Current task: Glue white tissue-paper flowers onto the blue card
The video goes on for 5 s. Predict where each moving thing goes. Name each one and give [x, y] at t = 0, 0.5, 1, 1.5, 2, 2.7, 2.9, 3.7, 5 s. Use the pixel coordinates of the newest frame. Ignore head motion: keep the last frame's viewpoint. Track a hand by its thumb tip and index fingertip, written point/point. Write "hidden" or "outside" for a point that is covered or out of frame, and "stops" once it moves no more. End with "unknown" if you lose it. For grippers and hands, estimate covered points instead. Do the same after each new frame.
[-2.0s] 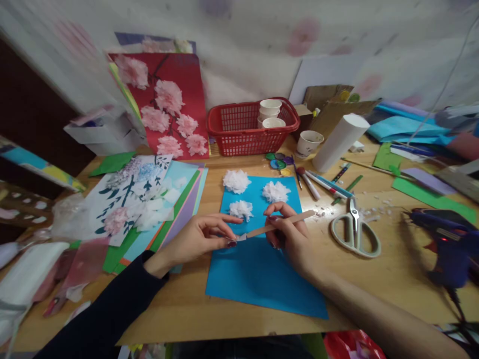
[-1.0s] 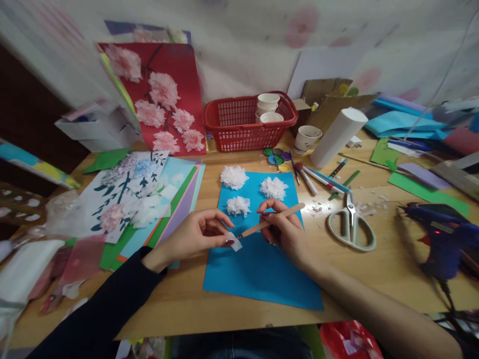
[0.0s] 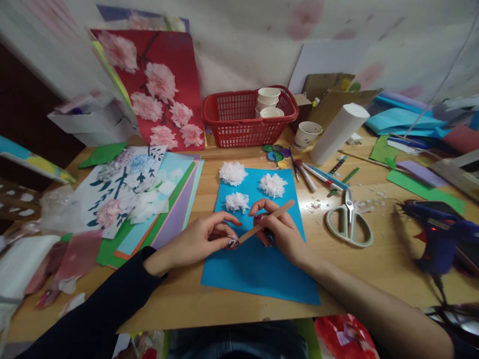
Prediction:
wooden pencil: [266, 221] [266, 220] [274, 214] [277, 211] [276, 212] [273, 213] [274, 211] [274, 209] [283, 206]
small white tissue square: [234, 243] [235, 241] [238, 227] [241, 230] [243, 231] [243, 232] [240, 229] [236, 220] [227, 214]
left hand: [236, 241]/[240, 227] [237, 244]/[241, 223] [235, 232]/[235, 210] [243, 236]/[236, 228] [235, 231]/[230, 237] [233, 236]/[247, 228] [244, 245]/[242, 220] [239, 229]/[234, 208] [230, 213]/[223, 212]
right hand: [257, 217]/[253, 215] [257, 214]/[255, 212] [267, 209]/[263, 206] [271, 207]/[266, 201] [269, 209]/[264, 205] [269, 207]/[265, 204] [268, 204]/[265, 202] [268, 201]/[266, 200] [273, 199]/[271, 198]

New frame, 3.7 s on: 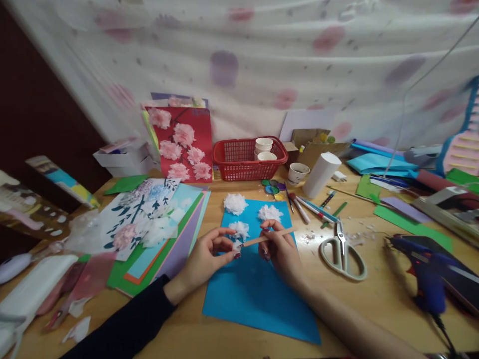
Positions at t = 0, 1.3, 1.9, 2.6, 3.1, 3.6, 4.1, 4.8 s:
wooden pencil: [269, 236] [277, 233] [272, 232] [269, 235] [266, 237] [266, 237] [260, 248] [285, 237]
small white tissue square: [237, 246] [229, 240] [232, 237] [242, 234] [241, 236] [240, 237] hidden hidden
left hand: [239, 254]/[235, 235] [232, 238]/[225, 238] [231, 235]/[234, 233] [238, 234]/[243, 237] [237, 234]/[243, 236] [234, 260]/[242, 218] [232, 267]/[236, 217] [235, 267]/[236, 218]
right hand: [264, 228]/[263, 228] [268, 227]/[267, 226] [265, 228]/[261, 226] [264, 230]/[260, 228] [260, 231]/[255, 230] [259, 231]/[254, 231] [251, 239]/[245, 240] [273, 229]/[271, 224]

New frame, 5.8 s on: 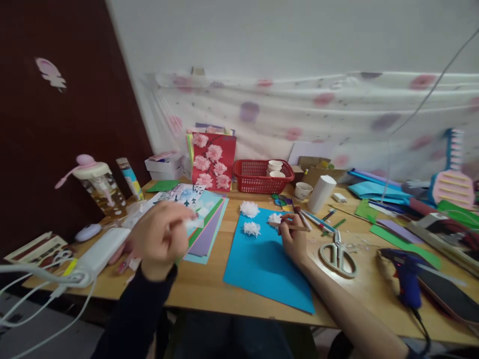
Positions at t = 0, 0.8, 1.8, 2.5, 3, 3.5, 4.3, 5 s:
small white tissue square: hidden hidden hidden [177, 204] [182, 205] [186, 194] [260, 234] [264, 237]

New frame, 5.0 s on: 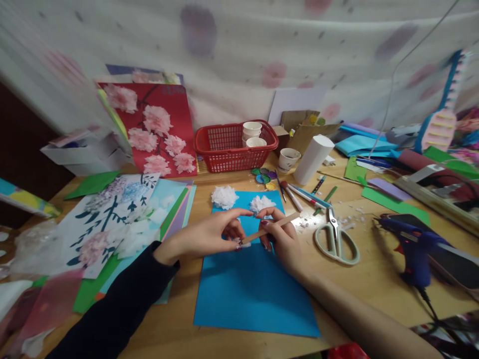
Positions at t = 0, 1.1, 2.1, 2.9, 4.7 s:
wooden pencil: [271, 227] [266, 233] [265, 232] [252, 240] [231, 239]
small white tissue square: [244, 244] [245, 257] [216, 237] [218, 236] hidden
left hand: [244, 250]/[257, 220] [251, 261]/[259, 217] [217, 233]/[211, 204] [217, 233]/[223, 203] [204, 246]/[223, 207]
right hand: [261, 221]/[259, 219] [261, 228]/[255, 218] [255, 225]/[252, 223] [240, 235]/[237, 233] [232, 240]/[223, 235]

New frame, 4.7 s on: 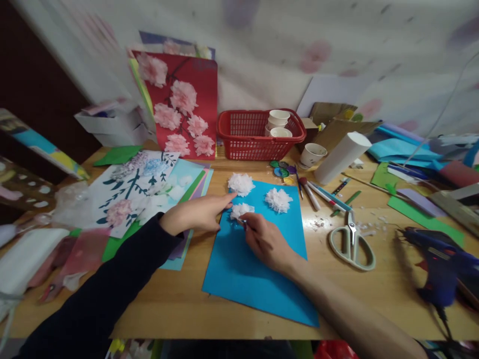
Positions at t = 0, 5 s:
wooden pencil: [245, 224] [283, 214]
left hand: [217, 227]/[239, 194] [76, 211]/[78, 204]
right hand: [246, 226]/[238, 220] [273, 209]/[274, 205]

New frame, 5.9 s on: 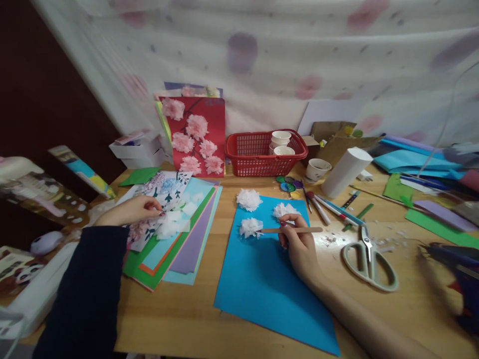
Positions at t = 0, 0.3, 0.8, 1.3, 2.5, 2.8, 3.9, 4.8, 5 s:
wooden pencil: [290, 230] [291, 231] [290, 232] [295, 240] [280, 246] [276, 256] [300, 226] stops
small white tissue square: [162, 213] [160, 209] [171, 201] [251, 248] [257, 234] hidden hidden hidden hidden
left hand: [159, 211]/[160, 215] [157, 207]/[154, 212] [171, 200]/[172, 199] [249, 245]/[251, 246] [244, 270]/[254, 212] [246, 269]/[253, 213] [164, 201]/[161, 202] stops
right hand: [281, 223]/[281, 222] [282, 225]/[281, 224] [282, 224]/[280, 224] [284, 232]/[280, 230] [269, 237]/[262, 235] [263, 245]/[255, 243] [291, 220]/[294, 217] stops

